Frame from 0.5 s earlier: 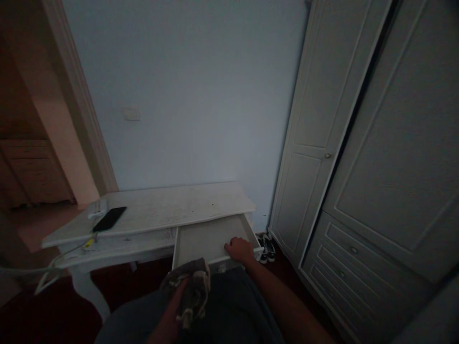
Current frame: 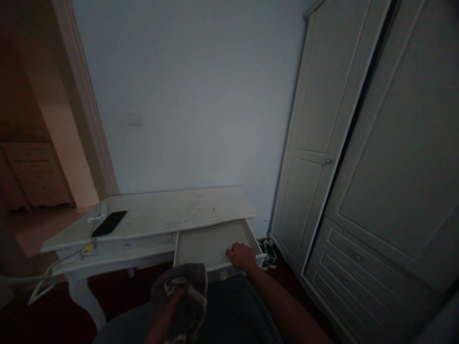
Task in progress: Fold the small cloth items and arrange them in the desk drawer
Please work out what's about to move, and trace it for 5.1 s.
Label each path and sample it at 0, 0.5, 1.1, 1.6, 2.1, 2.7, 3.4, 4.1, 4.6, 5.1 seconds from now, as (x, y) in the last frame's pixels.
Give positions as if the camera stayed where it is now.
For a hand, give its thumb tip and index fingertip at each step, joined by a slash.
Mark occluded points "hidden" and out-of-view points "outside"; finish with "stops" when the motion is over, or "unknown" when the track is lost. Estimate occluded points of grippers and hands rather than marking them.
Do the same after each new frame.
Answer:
small grey cloth: hidden (183, 253) (183, 257) (184, 261) (182, 253) (184, 251) (182, 269) (184, 271) (183, 265) (182, 255)
white desk drawer: (215, 247) (215, 250) (215, 249) (216, 252) (215, 258) stops
right hand: (228, 249)/(233, 252) (228, 246)/(232, 252) (219, 263)/(229, 262) (225, 281)/(235, 272) (218, 294)/(231, 283) stops

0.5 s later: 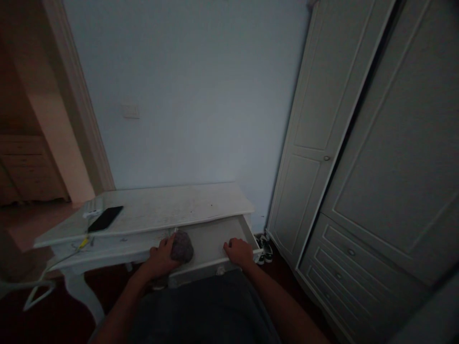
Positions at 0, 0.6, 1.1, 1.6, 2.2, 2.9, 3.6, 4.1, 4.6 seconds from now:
small grey cloth: (181, 247) (181, 252) (182, 255) (180, 247) (182, 245) (180, 262) (182, 264) (181, 259) (180, 249)
right hand: (225, 241)/(230, 247) (216, 257)/(226, 255) (222, 274)/(232, 266) (216, 286)/(229, 276) stops

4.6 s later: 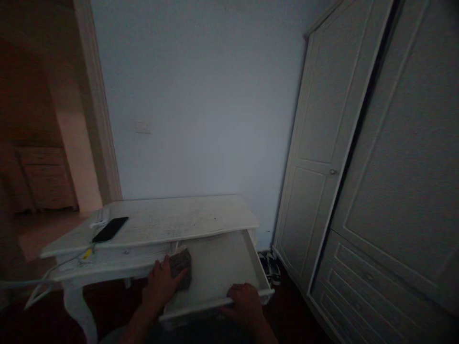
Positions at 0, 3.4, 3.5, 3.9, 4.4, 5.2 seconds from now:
small grey cloth: (181, 268) hidden (171, 283) (184, 291) (196, 290) (212, 264)
right hand: (217, 312)/(229, 302) (217, 311)/(229, 303) (218, 311)/(228, 302) (218, 311)/(228, 301) (216, 312)/(228, 302) (209, 261)/(215, 252)

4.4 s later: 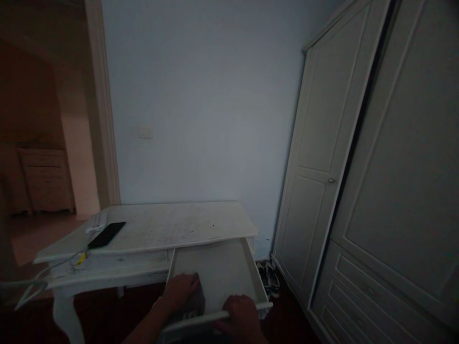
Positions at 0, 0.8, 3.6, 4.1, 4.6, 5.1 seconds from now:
small grey cloth: (192, 300) (209, 273) (186, 285) (228, 271) (187, 279) (220, 268)
left hand: (197, 279)/(194, 283) (196, 258)/(192, 251) (176, 298)/(178, 283) (178, 302)/(183, 296) (172, 306)/(182, 291) (173, 308)/(184, 295)
right hand: (212, 325)/(225, 314) (206, 270)/(213, 260) (178, 305)/(178, 282) (228, 271)/(226, 258) (182, 302)/(177, 285) (219, 268)/(221, 254)

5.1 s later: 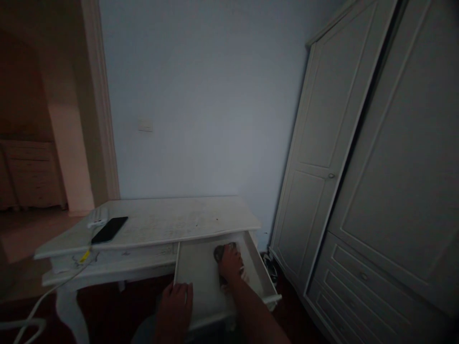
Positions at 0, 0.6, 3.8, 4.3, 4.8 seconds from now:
small grey cloth: (224, 260) (222, 266) (206, 265) (222, 273) (191, 270)
right hand: (223, 260)/(224, 247) (228, 275)/(219, 259) (198, 277)/(204, 255) (220, 286)/(218, 261) (185, 282)/(187, 265)

